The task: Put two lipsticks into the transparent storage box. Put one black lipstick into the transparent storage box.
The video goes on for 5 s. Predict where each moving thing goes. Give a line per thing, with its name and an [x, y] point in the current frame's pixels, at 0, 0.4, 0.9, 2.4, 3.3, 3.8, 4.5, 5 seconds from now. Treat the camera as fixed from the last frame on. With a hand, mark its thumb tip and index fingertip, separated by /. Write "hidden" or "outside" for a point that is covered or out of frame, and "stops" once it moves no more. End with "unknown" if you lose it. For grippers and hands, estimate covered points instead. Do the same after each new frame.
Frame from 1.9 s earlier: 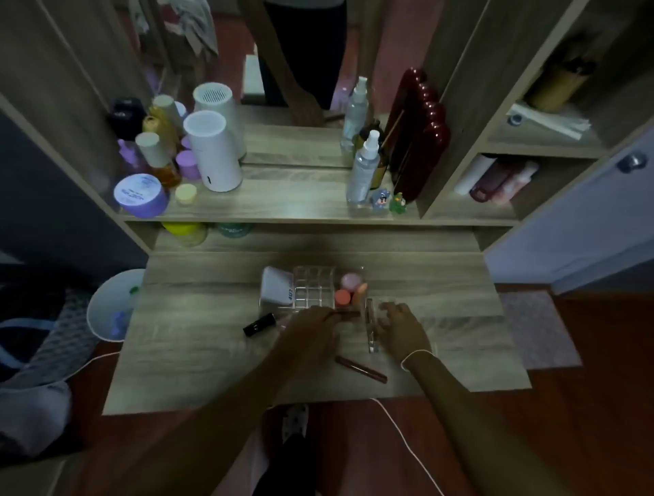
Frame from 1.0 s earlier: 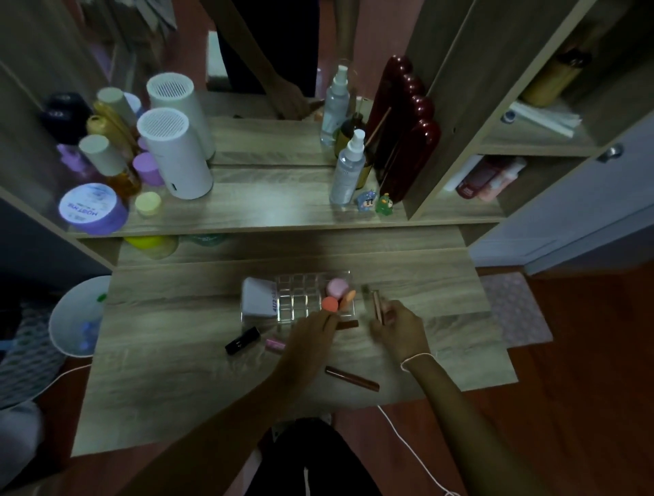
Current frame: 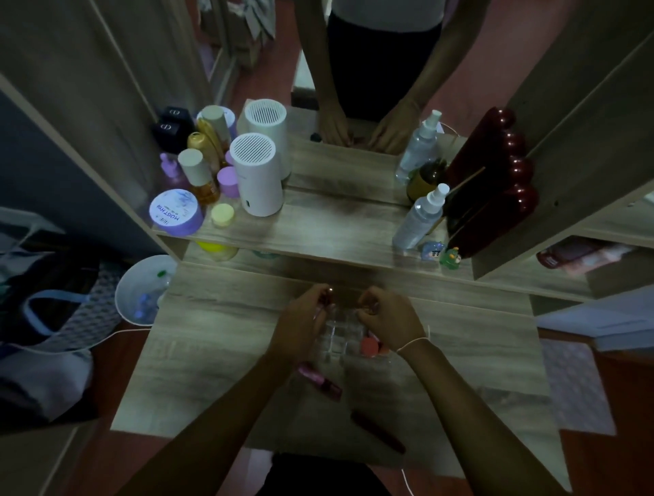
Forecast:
silver-capped lip gloss: [363, 305] [353, 310] [347, 306] stops
pink lipstick tube: [320, 380] [320, 380] [320, 380] [336, 400] [282, 404] [314, 353] [322, 317] [323, 321]
long brown lipstick tube: [378, 432] [378, 432] [378, 432] [378, 432] [331, 432] [345, 375] [377, 313] [374, 309]
left hand: [328, 306]/[333, 289] [319, 319]/[325, 302] [328, 313]/[328, 298] [335, 397]/[336, 381] [284, 411]/[282, 396] [319, 356]/[325, 340] [324, 325]/[324, 309] [332, 329]/[328, 317]
right hand: [356, 312]/[359, 304] [351, 319]/[347, 310] [344, 318]/[344, 306] [365, 415]/[369, 396] [324, 421]/[328, 421] [344, 366]/[344, 336] [372, 320]/[377, 305] [378, 313]/[372, 305]

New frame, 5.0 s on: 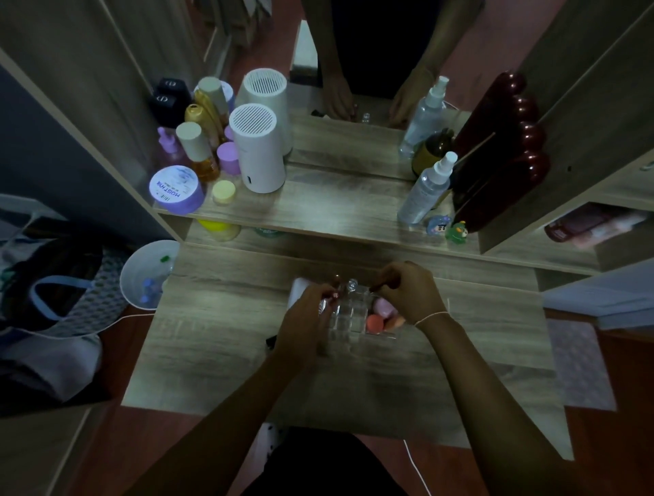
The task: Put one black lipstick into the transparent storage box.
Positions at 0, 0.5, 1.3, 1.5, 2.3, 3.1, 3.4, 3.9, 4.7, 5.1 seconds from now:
black lipstick: [272, 342] [272, 342] hidden hidden [277, 341] [292, 343] [319, 341] [366, 314] [356, 303] [356, 300]
left hand: [337, 305]/[333, 294] [338, 305]/[335, 298] [324, 318]/[314, 299] [301, 317]/[295, 301] [239, 353]/[223, 328] [238, 355]/[222, 329] [238, 355]/[223, 330] [237, 355]/[223, 329] [293, 357]/[288, 321] [292, 357]/[286, 321]
right hand: [384, 289]/[378, 281] [368, 294]/[363, 273] [367, 303]/[363, 280] [374, 300]/[375, 263] [282, 355]/[273, 335] [278, 354]/[282, 342] [305, 351]/[308, 341] [351, 325]/[360, 316] [344, 316]/[353, 307] [348, 315]/[350, 300]

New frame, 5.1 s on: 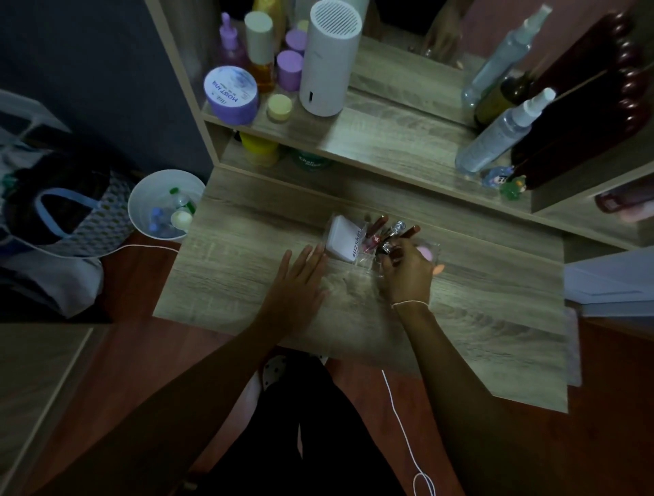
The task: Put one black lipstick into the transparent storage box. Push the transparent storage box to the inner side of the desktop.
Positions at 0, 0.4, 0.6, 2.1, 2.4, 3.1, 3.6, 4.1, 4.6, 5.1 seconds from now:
transparent storage box: [376, 251] [376, 251] [376, 251] [381, 254] [393, 256] [455, 271] [493, 271] [495, 264] stops
left hand: [325, 291]/[321, 257] [324, 294]/[320, 257] [325, 290]/[317, 255] [334, 283]/[322, 241] [347, 288]/[337, 245] [409, 303]/[407, 258] [447, 300]/[443, 258] [455, 291]/[450, 252] [456, 305]/[449, 266] [452, 313]/[445, 275]
right hand: [387, 258]/[390, 244] [395, 258]/[397, 246] [409, 278]/[407, 274] [406, 306]/[433, 282] [419, 308]/[445, 285] [480, 322]/[505, 304] [517, 315]/[538, 300] [519, 305]/[539, 289] [517, 309]/[539, 295] [512, 312]/[534, 298]

